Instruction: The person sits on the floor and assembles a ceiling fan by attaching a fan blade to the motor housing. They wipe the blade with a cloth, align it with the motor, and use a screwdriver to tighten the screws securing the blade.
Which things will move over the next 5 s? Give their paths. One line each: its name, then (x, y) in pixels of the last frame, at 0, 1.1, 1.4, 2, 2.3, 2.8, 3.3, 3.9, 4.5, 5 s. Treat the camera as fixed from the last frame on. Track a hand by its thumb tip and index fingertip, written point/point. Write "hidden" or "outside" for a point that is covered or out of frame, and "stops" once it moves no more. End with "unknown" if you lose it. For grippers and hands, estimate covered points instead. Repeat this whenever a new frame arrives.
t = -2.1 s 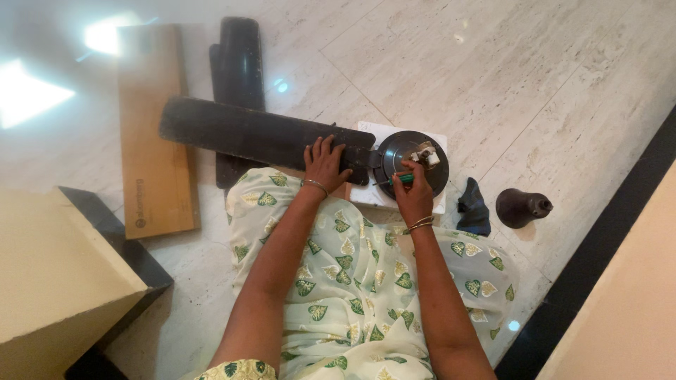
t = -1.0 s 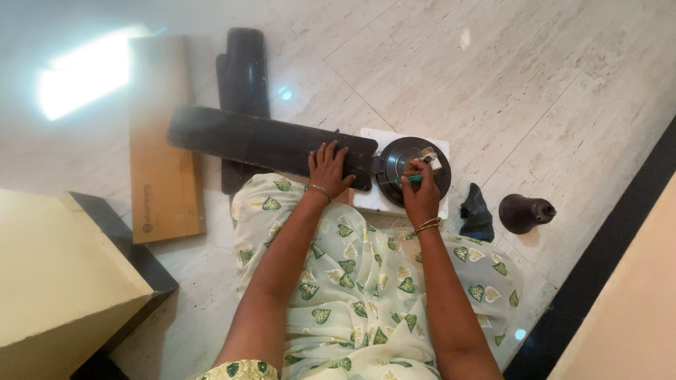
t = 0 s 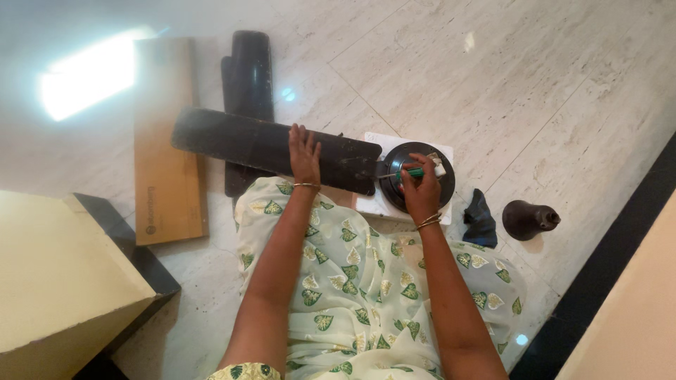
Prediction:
green-handled screwdriver: (408, 173) (416, 177) (418, 178) (413, 168) (409, 168) (409, 166) (389, 161) (386, 158) (381, 159) (399, 158)
left hand: (296, 135)/(301, 123) (362, 170)/(359, 153) (364, 176)/(359, 157) (361, 192)/(356, 158) stops
right hand: (404, 172)/(413, 158) (409, 174)/(418, 156) (411, 172)/(422, 155) (405, 165)/(414, 149) (400, 166)/(407, 150) (401, 162)/(408, 151) (384, 164)/(389, 152) (382, 156)/(386, 144) (385, 168)/(382, 152) (397, 164)/(401, 148)

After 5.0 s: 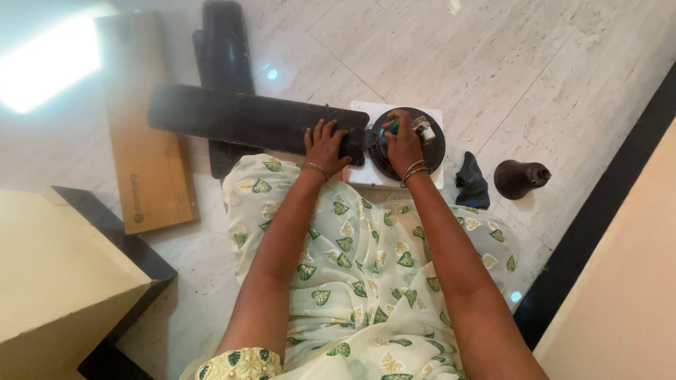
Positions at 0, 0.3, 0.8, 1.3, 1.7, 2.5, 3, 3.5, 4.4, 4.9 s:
green-handled screwdriver: (390, 127) (378, 131) (380, 130) (444, 146) (475, 157) (448, 150) (449, 149) (451, 151) (446, 166) (444, 162)
left hand: (349, 161)/(344, 132) (348, 163)/(344, 133) (347, 161)/(346, 132) (355, 170)/(348, 163) (356, 182)/(340, 167) (354, 182)/(339, 167) (356, 183)/(340, 166) (359, 184)/(341, 159) (370, 162)/(353, 139) (374, 162)/(352, 136)
right hand: (388, 133)/(391, 116) (380, 136)/(379, 121) (381, 135)/(381, 120) (439, 142)/(463, 124) (467, 153)/(470, 146) (442, 151)/(444, 133) (443, 152)/(444, 134) (442, 153)/(444, 134) (432, 170)/(443, 149) (433, 169)/(443, 147)

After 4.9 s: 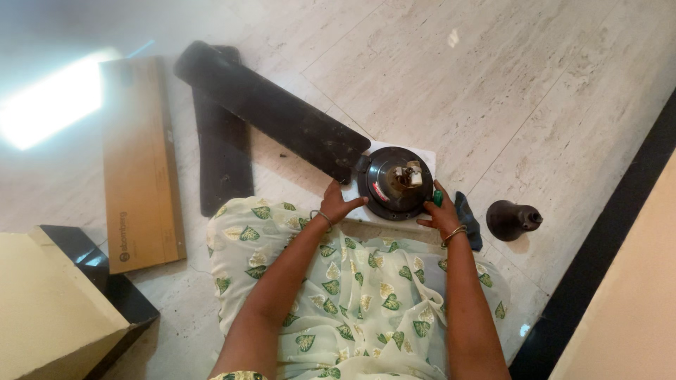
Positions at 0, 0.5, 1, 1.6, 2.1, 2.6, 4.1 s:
green-handled screwdriver: (437, 197) (433, 208) (433, 214) (436, 158) (435, 183) (424, 205) (431, 197)
left hand: (366, 201)/(345, 174) (373, 183)/(340, 155) (380, 172)/(347, 148) (411, 223)/(359, 179) (375, 223)/(358, 159) (350, 195)/(347, 158) (365, 218)/(343, 167)
right hand: (426, 205)/(436, 182) (420, 212)/(429, 197) (419, 212)/(429, 204) (423, 159)/(421, 153) (423, 182)/(425, 179) (408, 205)/(415, 200) (418, 193)/(424, 191)

